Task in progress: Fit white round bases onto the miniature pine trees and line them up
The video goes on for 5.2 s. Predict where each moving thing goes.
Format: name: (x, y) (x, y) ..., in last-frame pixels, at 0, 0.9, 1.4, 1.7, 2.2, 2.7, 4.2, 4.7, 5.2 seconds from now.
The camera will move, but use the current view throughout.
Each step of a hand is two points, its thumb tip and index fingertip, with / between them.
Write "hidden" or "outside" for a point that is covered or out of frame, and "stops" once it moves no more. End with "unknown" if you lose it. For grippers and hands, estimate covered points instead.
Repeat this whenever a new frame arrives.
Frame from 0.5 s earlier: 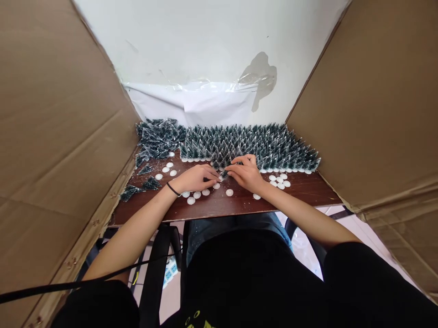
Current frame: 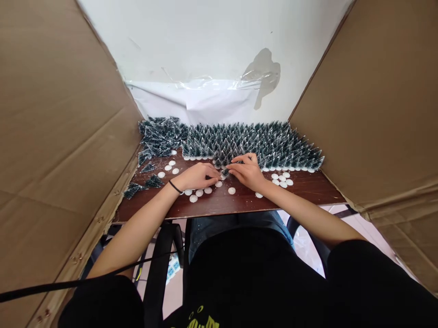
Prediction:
miniature pine tree: hidden hidden hidden hidden hidden (221, 165) (221, 179) (219, 179) (225, 168)
white round base: (218, 184) (218, 184) (218, 184) (218, 184) (218, 184) (218, 184) (219, 184) (219, 185) (226, 173)
left hand: (217, 180)/(223, 183) (218, 180)/(220, 184) (219, 178)/(225, 179) (220, 178)/(225, 177) (202, 170)/(194, 167) (219, 166)/(212, 163) (219, 185)/(219, 182) (214, 184)/(217, 180) (221, 180)/(221, 176)
right hand: (229, 169)/(227, 169) (229, 173)/(223, 175) (232, 166)/(225, 169) (231, 165)/(224, 167) (233, 166)/(222, 158) (228, 173)/(223, 160) (229, 174)/(222, 175) (220, 177)/(216, 179) (232, 164)/(223, 158)

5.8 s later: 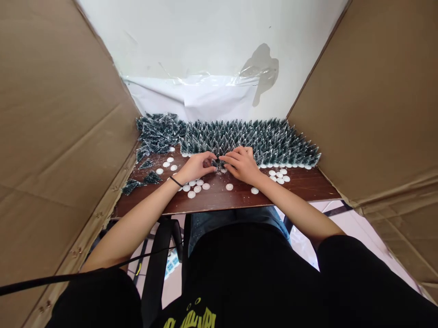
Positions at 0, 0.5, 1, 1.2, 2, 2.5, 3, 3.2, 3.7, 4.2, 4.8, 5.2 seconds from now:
miniature pine tree: hidden hidden hidden hidden hidden hidden hidden hidden (159, 176) (189, 158) (193, 163) (196, 163)
left hand: (217, 169)/(216, 161) (217, 167)/(215, 163) (217, 167)/(217, 162) (216, 166)/(218, 161) (210, 164)/(218, 168) (209, 161)/(216, 166) (203, 158)/(211, 162) (188, 161)/(189, 164) (156, 174)/(161, 172) (193, 155)/(192, 154) (195, 170)/(203, 163) (171, 172)/(176, 171)
right hand: (225, 163)/(220, 159) (227, 158)/(226, 160) (227, 159)/(225, 161) (227, 159)/(225, 161) (231, 160)/(216, 157) (228, 163)/(215, 161) (228, 164)/(216, 161) (228, 164)/(215, 160) (231, 160)/(220, 159) (192, 160)/(188, 148) (196, 164)/(192, 160) (198, 162)/(193, 160)

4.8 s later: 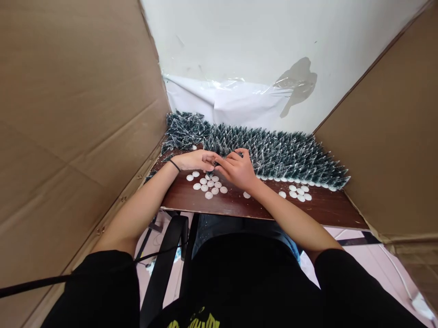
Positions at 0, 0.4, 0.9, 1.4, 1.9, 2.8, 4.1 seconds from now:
miniature pine tree: (214, 164) (218, 164) (230, 158) (234, 154) (221, 167) (222, 168) (228, 161)
white round base: hidden (208, 176) (208, 176) (213, 174) (216, 173) (218, 173) (228, 166)
left hand: (216, 171)/(223, 165) (191, 169)/(196, 168) (203, 169)/(201, 168) (211, 172)/(213, 171) (216, 174)/(215, 170) (218, 174)/(216, 171) (216, 170)/(222, 169)
right hand: (217, 165)/(214, 161) (220, 164)/(214, 161) (222, 157)/(222, 154) (231, 154)/(228, 154) (226, 165)/(223, 166) (230, 164)/(224, 169) (235, 158)/(229, 164)

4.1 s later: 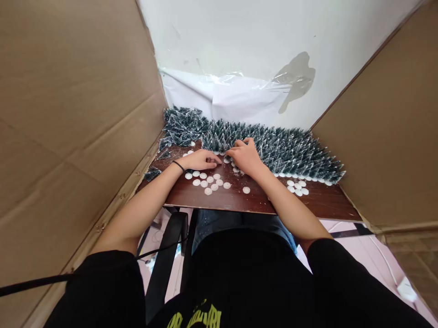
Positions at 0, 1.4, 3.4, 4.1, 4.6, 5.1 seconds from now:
miniature pine tree: hidden (190, 167) hidden (218, 156) (234, 153) (223, 163)
left hand: (215, 166)/(220, 165) (187, 172)/(194, 168) unknown
right hand: (234, 154)/(228, 159) (224, 163)/(213, 165) unknown

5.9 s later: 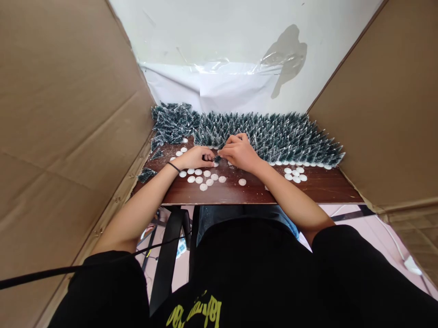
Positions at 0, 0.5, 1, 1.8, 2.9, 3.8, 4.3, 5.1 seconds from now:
white round base: (216, 164) (215, 165) (220, 162) (222, 158) hidden hidden hidden hidden
miniature pine tree: hidden hidden hidden hidden (208, 139) (218, 147) (224, 147) (219, 159)
white round base: hidden hidden hidden (207, 173) (207, 173) (207, 173) (213, 166) (216, 166)
left hand: (215, 166)/(213, 162) (215, 166)/(212, 163) (215, 161)/(209, 162) (214, 162)/(218, 162) (205, 143)/(207, 136) (212, 147)/(213, 150) (212, 170)/(210, 168) (215, 167)/(210, 164)
right hand: (221, 153)/(219, 158) (222, 154)/(216, 159) (222, 151)/(217, 159) (223, 147)/(220, 151) (215, 147)/(211, 135) (222, 143)/(220, 147) (230, 140)/(225, 146) (223, 152)/(220, 157)

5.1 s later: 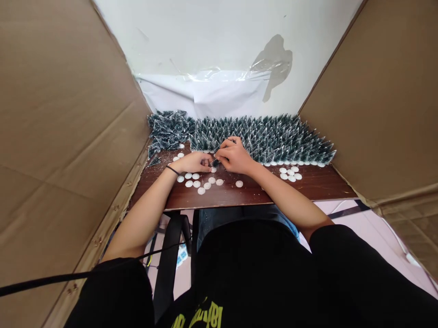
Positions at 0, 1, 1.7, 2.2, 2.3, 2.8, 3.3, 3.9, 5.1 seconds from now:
white round base: (213, 169) (218, 168) (221, 165) hidden hidden hidden hidden hidden hidden
miniature pine tree: hidden hidden hidden (201, 151) (203, 152) (209, 155) (215, 150) (217, 148) (221, 149)
white round base: hidden hidden hidden hidden hidden hidden (183, 161) (183, 161) (206, 168)
left hand: (212, 171)/(207, 168) (215, 167)/(208, 168) (217, 166)/(208, 168) (208, 139)/(205, 146) (206, 135)/(209, 144) (199, 127)/(218, 143) (175, 152)/(176, 144) (184, 161)/(182, 159) (206, 168)/(205, 168)
right hand: (219, 156)/(216, 161) (222, 155)/(218, 162) (220, 153)/(220, 159) (211, 158)/(207, 147) (209, 160)/(204, 150) (208, 158)/(204, 152) (213, 152)/(209, 146) (215, 150)/(210, 143) (216, 150)/(213, 147)

